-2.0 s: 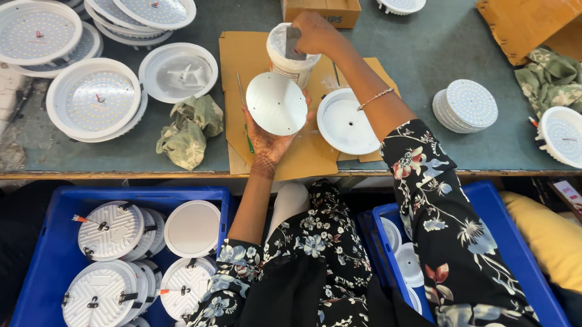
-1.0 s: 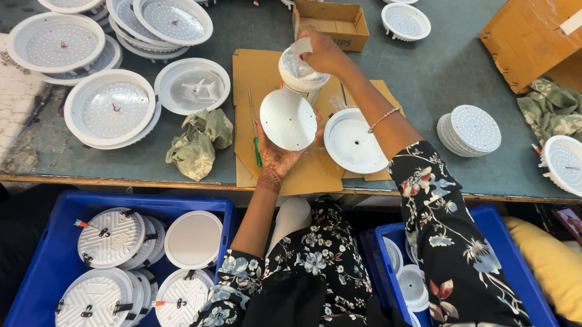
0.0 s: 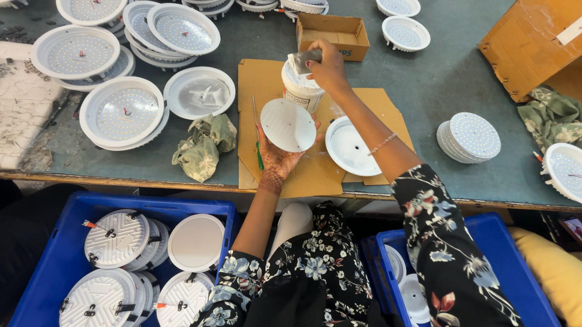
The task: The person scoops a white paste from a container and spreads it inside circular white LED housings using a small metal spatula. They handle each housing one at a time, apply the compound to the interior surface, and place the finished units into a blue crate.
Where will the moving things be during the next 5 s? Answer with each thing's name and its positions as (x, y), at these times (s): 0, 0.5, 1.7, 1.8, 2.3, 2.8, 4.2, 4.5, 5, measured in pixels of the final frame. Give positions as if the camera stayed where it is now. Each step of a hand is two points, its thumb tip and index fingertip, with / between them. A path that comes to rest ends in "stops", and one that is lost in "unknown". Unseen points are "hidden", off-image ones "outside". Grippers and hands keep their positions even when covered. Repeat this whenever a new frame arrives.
small metal spatula: (306, 60) (292, 123) (391, 177) (393, 184) (409, 171) (420, 179) (400, 209) (407, 214) (390, 185)
round LED circuit board: (288, 124) (292, 124) (364, 175) (367, 178) (388, 183) (392, 183) (377, 183) (377, 185) (366, 175)
left hand: (253, 123)/(294, 108) (263, 126)/(291, 117) (355, 166)/(367, 161) (357, 168)/(369, 167) (389, 192)/(386, 158) (401, 188)/(390, 153) (355, 162)/(382, 161) (351, 163)/(379, 162) (352, 170)/(369, 165)
right hand: (307, 61)/(309, 49) (292, 134)/(287, 117) (386, 177)/(381, 160) (390, 186)/(383, 173) (403, 174)/(404, 172) (413, 182)/(412, 175) (397, 205)/(393, 194) (409, 214)/(402, 203) (387, 189)/(386, 178)

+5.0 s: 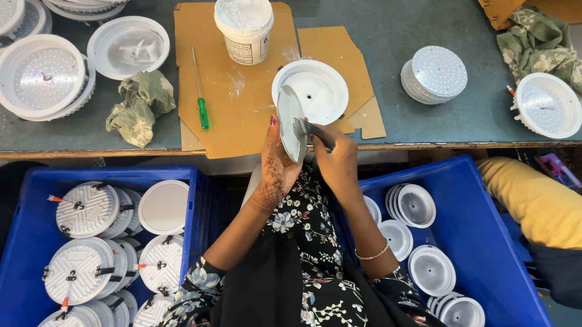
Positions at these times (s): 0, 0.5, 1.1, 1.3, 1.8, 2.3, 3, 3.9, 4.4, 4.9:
small metal spatula: (317, 133) (305, 158) (307, 130) (307, 151) (303, 144) (310, 104) (316, 100) (283, 145) (388, 91) (392, 89)
round LED circuit board: (291, 124) (280, 121) (287, 121) (283, 120) (277, 116) (285, 117) (290, 119) (285, 116) (285, 76) (314, 92)
left hand: (269, 119)/(298, 113) (258, 123)/(286, 111) (263, 119)/(293, 110) (255, 117)/(288, 105) (248, 115)/(280, 100) (265, 122)/(286, 109) (274, 130)/(289, 116) (250, 108)/(291, 99) (268, 71)/(282, 52) (333, 108)/(325, 91)
right hand: (314, 137)/(313, 125) (304, 160)/(297, 147) (308, 135)/(301, 121) (305, 155)/(297, 141) (305, 144)/(298, 131) (305, 108)/(310, 103) (307, 105)/(312, 107) (288, 149)/(275, 127) (389, 86)/(388, 84) (395, 86)/(392, 85)

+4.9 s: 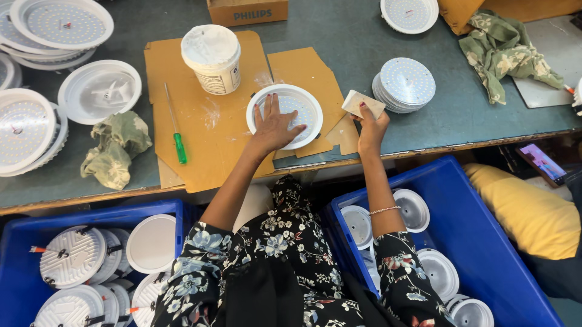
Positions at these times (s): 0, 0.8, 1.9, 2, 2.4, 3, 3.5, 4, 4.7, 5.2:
small metal spatula: (362, 105) (361, 104) (365, 107) (367, 115) (410, 246) (374, 232) (400, 228) (441, 223) (247, 59) (180, 42)
round LED circuit board: (286, 116) (296, 107) hidden hidden hidden hidden hidden hidden hidden hidden
round white LED housing: (285, 116) (296, 105) hidden hidden hidden hidden hidden hidden hidden hidden
round white LED housing: (355, 226) (355, 226) (355, 226) (355, 226) (355, 226) (358, 225) (358, 225) (429, 200) (258, 118) (257, 119)
left hand: (306, 130)/(298, 113) (276, 116)/(277, 114) (272, 118)/(268, 110) (269, 122)/(270, 112) (270, 125)/(271, 115) (273, 118)/(270, 108) (260, 120)/(261, 107) (217, 110)/(229, 101) (211, 118)/(226, 104) (205, 115)/(222, 102)
right hand: (364, 102)/(361, 101) (362, 103)/(359, 102) (365, 102)/(362, 101) (367, 116)/(364, 117) (410, 241)/(409, 239) (379, 222)/(375, 229) (359, 223)/(361, 230) (440, 223)/(446, 217) (243, 62)/(243, 53) (178, 45)/(168, 45)

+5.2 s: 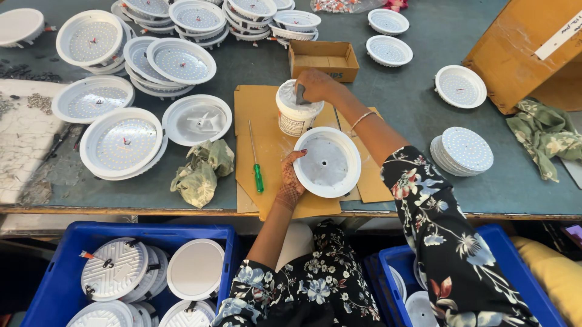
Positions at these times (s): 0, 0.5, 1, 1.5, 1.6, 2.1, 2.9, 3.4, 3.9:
small metal spatula: (300, 93) (307, 79) (306, 83) (316, 80) (320, 83) (332, 137) (357, 171) (353, 159) (338, 172)
round white LED housing: (326, 162) (324, 161) (324, 161) (321, 159) (320, 159) (320, 159) (333, 165) (352, 184) (340, 183)
left hand: (303, 153)/(314, 143) (300, 151)/(310, 143) (300, 151)/(310, 143) (295, 147)/(306, 140) (294, 146)/(306, 140) (297, 146)/(304, 138) (310, 152)/(308, 138) (340, 169)/(336, 143) (333, 151)/(338, 138)
right hand: (299, 95)/(289, 93) (298, 83)/(297, 64) (302, 88)/(293, 75) (315, 76)/(319, 64) (320, 80)/(323, 70) (339, 144)/(333, 130) (358, 175)/(353, 165) (352, 160)/(351, 159) (338, 177)/(333, 162)

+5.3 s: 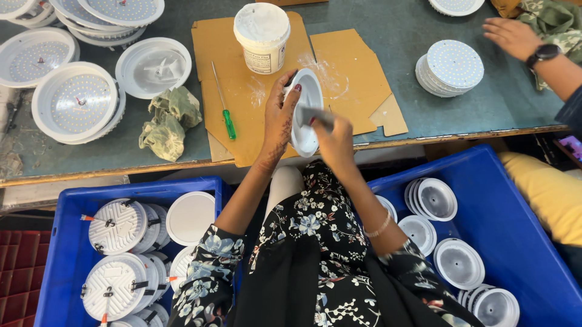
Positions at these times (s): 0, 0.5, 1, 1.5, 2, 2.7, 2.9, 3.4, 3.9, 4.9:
small metal spatula: (315, 118) (311, 136) (307, 143) (309, 117) (317, 96) (309, 125) (314, 135) (316, 131) (316, 111) (366, 96)
round white LED housing: (306, 113) (304, 113) (300, 112) (303, 115) (304, 118) (301, 116) (301, 116) (300, 117) (299, 120) (327, 104)
left hand: (297, 88)/(296, 72) (293, 89)/(293, 74) (285, 91)/(285, 74) (293, 96)/(290, 78) (291, 101)/(291, 83) (282, 96)/(285, 81) (281, 96)/(284, 80) (281, 99)/(284, 84) (280, 106)/(281, 89) (317, 67)/(305, 59)
right hand: (314, 122)/(312, 113) (312, 141)/(303, 131) (308, 144)/(298, 133) (312, 121)/(311, 104) (313, 99)/(315, 99) (315, 130)/(305, 118) (316, 136)/(305, 124) (316, 137)/(314, 118) (312, 110)/(310, 94) (370, 99)/(364, 91)

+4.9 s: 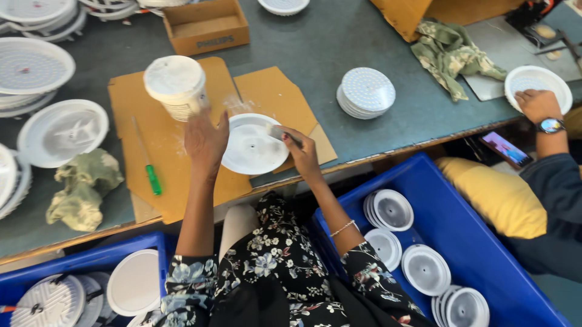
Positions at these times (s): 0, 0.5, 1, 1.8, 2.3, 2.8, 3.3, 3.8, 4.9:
small metal spatula: (282, 134) (285, 130) (284, 129) (197, 68) (152, 84) (143, 64) (154, 76) (148, 71) (135, 153)
round LED circuit board: (368, 89) (368, 89) (390, 67) (158, 138) (150, 135) (154, 135) (156, 134) (159, 134) (162, 137)
left hand: (227, 114)/(215, 108) (397, 104)/(373, 67) (413, 79)/(377, 46) (97, 152)/(145, 117) (84, 153)/(136, 114) (94, 149)/(140, 117) (98, 148)/(143, 118) (93, 145)/(132, 111) (106, 152)/(157, 121)
right hand: (284, 137)/(279, 129) (290, 133)/(286, 126) (289, 132)/(287, 126) (201, 66)/(201, 59) (148, 79)/(138, 76) (143, 59)/(139, 58) (155, 76)/(150, 72) (154, 68)/(140, 62) (161, 170)/(131, 155)

